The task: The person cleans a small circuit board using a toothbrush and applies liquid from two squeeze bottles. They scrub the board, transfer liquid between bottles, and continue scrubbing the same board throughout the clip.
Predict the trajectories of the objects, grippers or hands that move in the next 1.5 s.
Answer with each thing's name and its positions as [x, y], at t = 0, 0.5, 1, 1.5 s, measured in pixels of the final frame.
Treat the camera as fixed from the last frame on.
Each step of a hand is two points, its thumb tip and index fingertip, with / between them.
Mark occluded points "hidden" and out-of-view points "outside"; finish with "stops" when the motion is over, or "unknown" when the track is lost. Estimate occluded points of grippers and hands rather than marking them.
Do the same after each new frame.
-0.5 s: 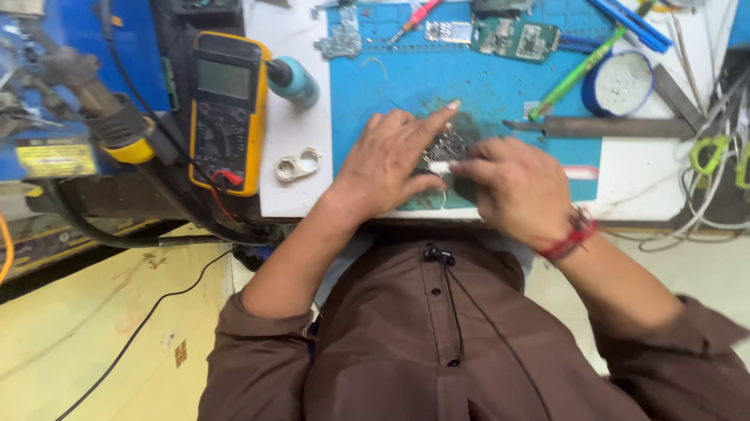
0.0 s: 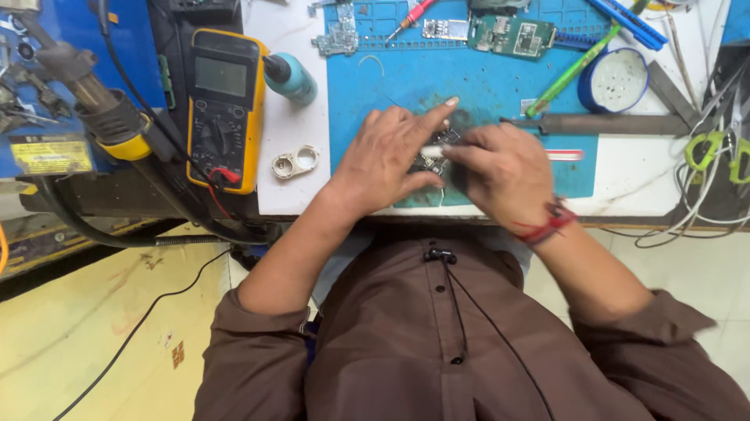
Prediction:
white and red toothbrush: [504, 153] [513, 121] [518, 137] [540, 130]
right hand: [472, 170]/[453, 157] [483, 161]/[460, 148] [488, 170]/[469, 161] [498, 163]/[476, 151]

